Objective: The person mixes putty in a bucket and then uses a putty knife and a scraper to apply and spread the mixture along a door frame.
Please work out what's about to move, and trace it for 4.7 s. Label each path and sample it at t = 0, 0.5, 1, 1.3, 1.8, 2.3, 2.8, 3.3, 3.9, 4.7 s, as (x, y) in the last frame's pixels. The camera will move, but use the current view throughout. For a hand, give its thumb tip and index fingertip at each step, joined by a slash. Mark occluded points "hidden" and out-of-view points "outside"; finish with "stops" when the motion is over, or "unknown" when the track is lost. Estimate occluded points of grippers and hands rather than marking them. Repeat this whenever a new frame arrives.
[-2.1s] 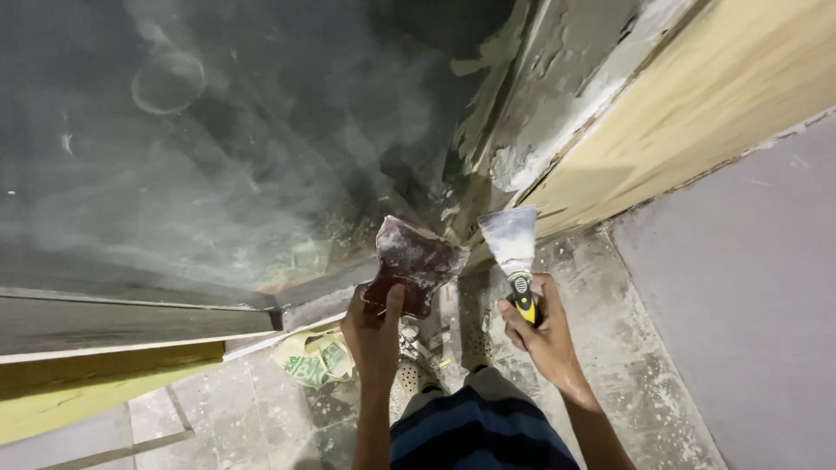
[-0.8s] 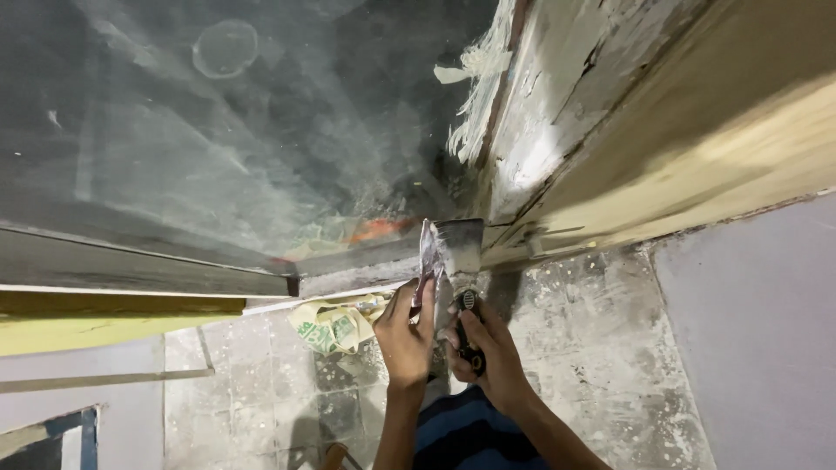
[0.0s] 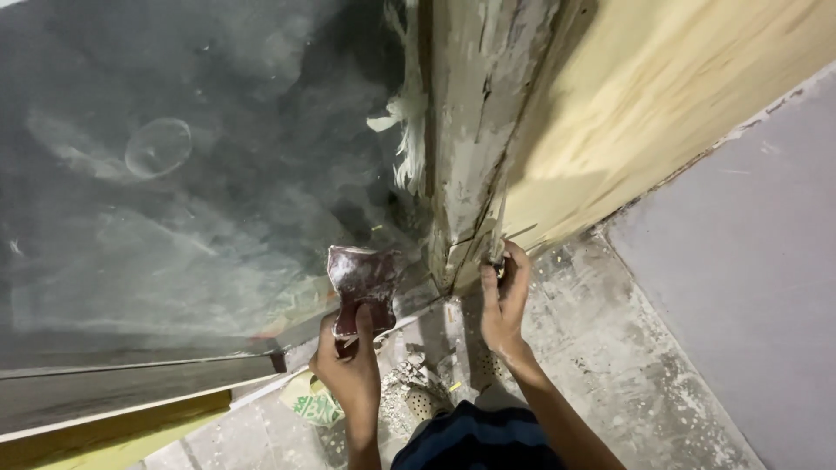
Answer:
maroon plastic scraper: (363, 286) (367, 295) (376, 297) (382, 299) (385, 299) (381, 296) (377, 291) (389, 309) (401, 312) (346, 325)
metal putty knife with black and yellow handle: (496, 248) (477, 236) (482, 244) (477, 241) (471, 245) (474, 240) (458, 230) (453, 238) (452, 291) (410, 331)
left hand: (363, 312)/(355, 303) (367, 318)/(361, 316) (377, 321)/(371, 321) (382, 326)/(375, 323) (383, 323)/(375, 317) (374, 319)/(366, 315) (374, 314)/(376, 315) (389, 337)/(389, 337) (390, 343)/(390, 344) (330, 354)/(336, 349)
right hand: (488, 266)/(502, 242) (468, 256)/(477, 238) (480, 267)/(493, 242) (476, 267)/(484, 243) (469, 263)/(484, 242) (474, 262)/(489, 244) (461, 255)/(470, 240) (455, 262)/(475, 248) (466, 319)/(479, 298) (430, 346)/(426, 330)

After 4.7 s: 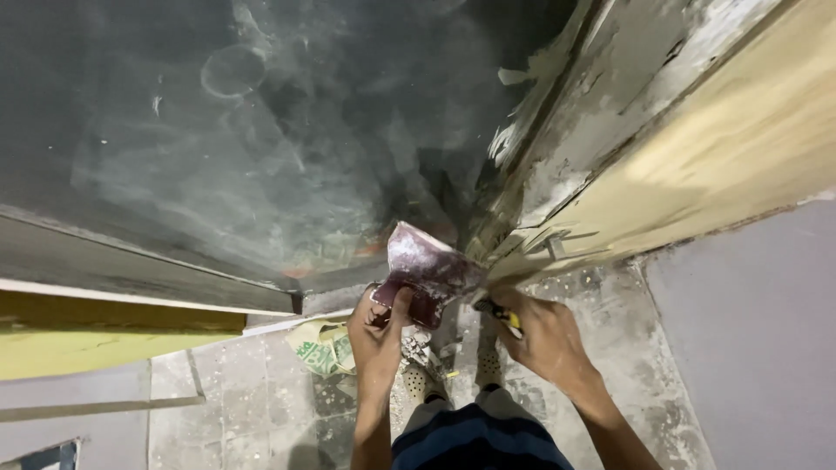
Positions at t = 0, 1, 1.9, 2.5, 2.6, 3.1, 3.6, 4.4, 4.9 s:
maroon plastic scraper: (426, 272) (455, 262) (429, 270) (451, 266) (447, 266) (435, 262) (424, 240) (436, 231) (436, 232)
metal putty knife with black and yellow handle: (478, 296) (522, 251) (503, 280) (484, 294) (480, 294) (549, 281) (571, 233) (558, 225) (544, 232)
left hand: (406, 294)/(408, 292) (435, 289)/(438, 291) (414, 299)/(414, 301) (447, 294)/(440, 291) (446, 295)/(441, 292) (431, 288)/(422, 281) (416, 263)/(412, 264) (430, 253)/(428, 255) (431, 253)/(427, 257)
right hand: (495, 315)/(497, 298) (545, 271)/(519, 281) (523, 309)/(509, 297) (495, 320)/(476, 315) (491, 322)/(470, 317) (538, 316)/(520, 306) (557, 249)/(584, 234) (546, 245)/(568, 225) (536, 255)/(556, 239)

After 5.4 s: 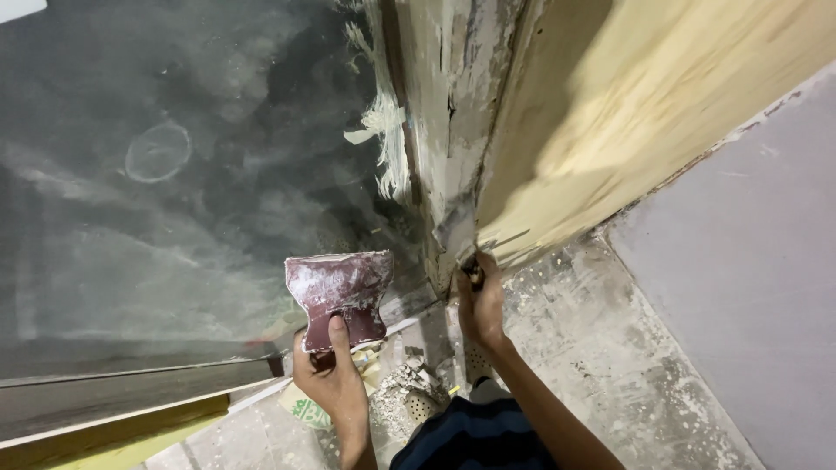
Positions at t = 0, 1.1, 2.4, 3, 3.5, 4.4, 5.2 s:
maroon plastic scraper: (340, 296) (348, 299) (353, 292) (351, 294) (351, 297) (362, 293) (377, 306)
metal putty knife with black and yellow handle: (465, 249) (457, 250) (462, 244) (458, 242) (463, 264) (498, 251) (457, 301)
left hand: (335, 321)/(335, 322) (343, 323)/(342, 324) (351, 318)/(350, 318) (348, 319)/(350, 317) (345, 320)/(347, 321) (353, 320)/(357, 324) (353, 329)/(355, 325)
right hand: (465, 270)/(477, 251) (461, 275)/(472, 250) (467, 270)/(479, 246) (463, 263)/(477, 241) (467, 277)/(476, 264) (508, 270)/(486, 270) (484, 321)/(464, 334)

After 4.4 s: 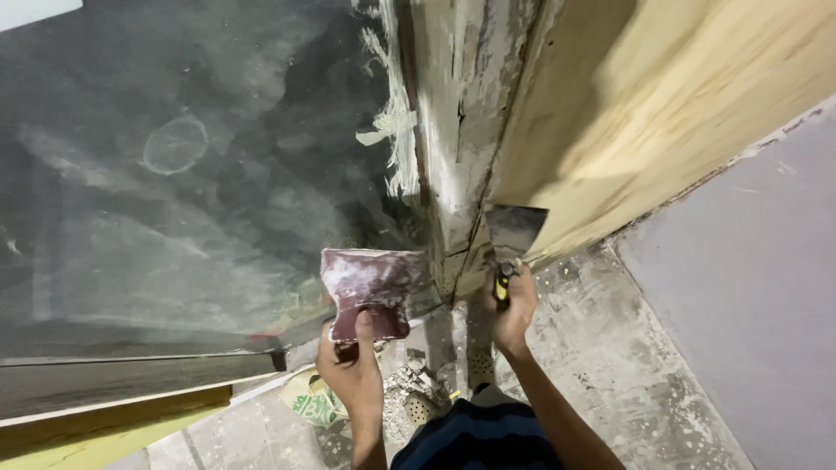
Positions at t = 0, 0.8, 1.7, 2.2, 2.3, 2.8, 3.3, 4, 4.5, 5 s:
maroon plastic scraper: (372, 290) (387, 304) (388, 299) (411, 294) (411, 293) (404, 292) (361, 294) (350, 294) (350, 298) (369, 301)
metal putty knife with black and yellow handle: (509, 256) (466, 303) (470, 310) (467, 300) (464, 304) (459, 303) (482, 254) (481, 233) (475, 241) (465, 238)
left hand: (363, 315)/(366, 320) (362, 325)/(363, 321) (369, 323)/(370, 316) (408, 322)/(404, 313) (411, 319)/(406, 316) (404, 321)/(402, 314) (361, 317)/(359, 316) (349, 317)/(343, 311) (347, 320)/(341, 312) (367, 327)/(362, 323)
right hand: (519, 276)/(496, 274) (492, 325)/(471, 336) (496, 330)/(488, 332) (484, 327)/(468, 340) (480, 328)/(463, 342) (482, 334)/(457, 326) (468, 270)/(485, 246) (467, 248)/(493, 236) (467, 259)/(489, 246) (458, 257)/(473, 247)

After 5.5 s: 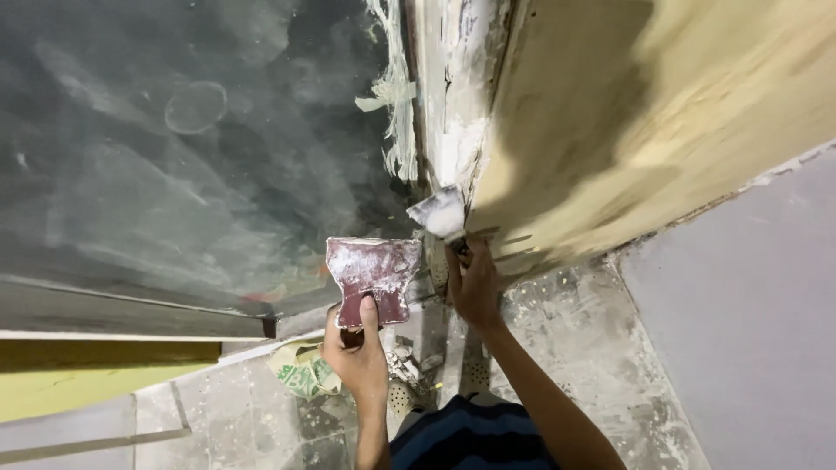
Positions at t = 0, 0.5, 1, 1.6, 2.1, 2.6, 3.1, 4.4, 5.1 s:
maroon plastic scraper: (372, 277) (380, 298) (372, 289) (355, 284) (377, 290) (359, 291) (388, 291) (406, 274) (379, 304)
metal putty knife with black and yellow handle: (451, 232) (455, 231) (460, 221) (458, 216) (434, 301) (441, 319) (449, 299) (473, 300) (479, 287)
left hand: (366, 302)/(367, 301) (377, 323)/(375, 321) (365, 315)/(367, 314) (346, 309)/(349, 305) (358, 317)/(358, 305) (334, 313)/(348, 312) (372, 319)/(364, 309) (378, 285)/(381, 281) (367, 315)/(363, 309)
right hand: (450, 254)/(466, 235) (457, 252)/(473, 242) (462, 243)/(475, 231) (460, 240)/(473, 228) (431, 318)/(429, 315) (442, 333)/(439, 312) (449, 325)/(442, 322) (484, 318)/(477, 329) (488, 310)/(481, 325)

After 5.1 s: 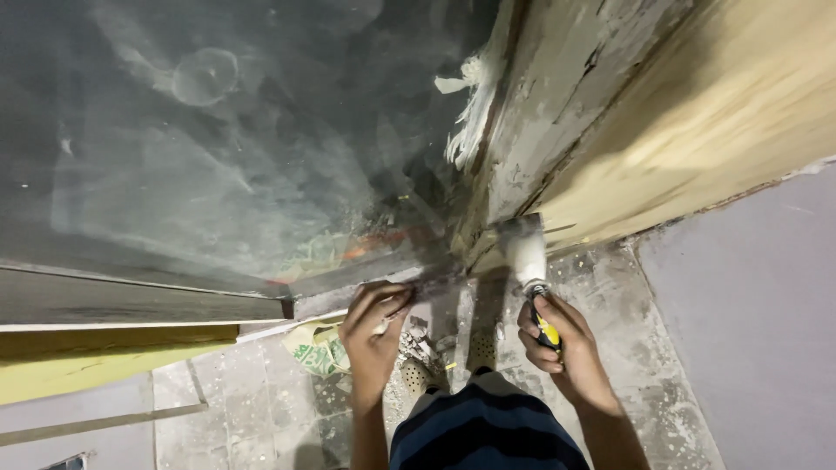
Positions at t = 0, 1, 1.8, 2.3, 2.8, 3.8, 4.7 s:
maroon plastic scraper: (425, 290) (435, 293) (467, 255) (441, 254) (399, 247) (379, 260) (399, 311)
metal putty knife with black and yellow handle: (533, 277) (510, 290) (504, 278) (486, 283) (532, 238) (506, 206) (496, 291)
left hand: (412, 301)/(408, 295) (417, 321)/(420, 316) (462, 285)/(454, 274) (441, 294)/(442, 270) (392, 276)/(391, 266) (367, 288)/(369, 277) (390, 334)/(400, 340)
right hand: (543, 301)/(533, 316) (488, 312)/(493, 297) (496, 299)/(493, 304) (491, 313)/(477, 298) (520, 255)/(539, 234) (494, 228)/(520, 207) (494, 321)/(507, 297)

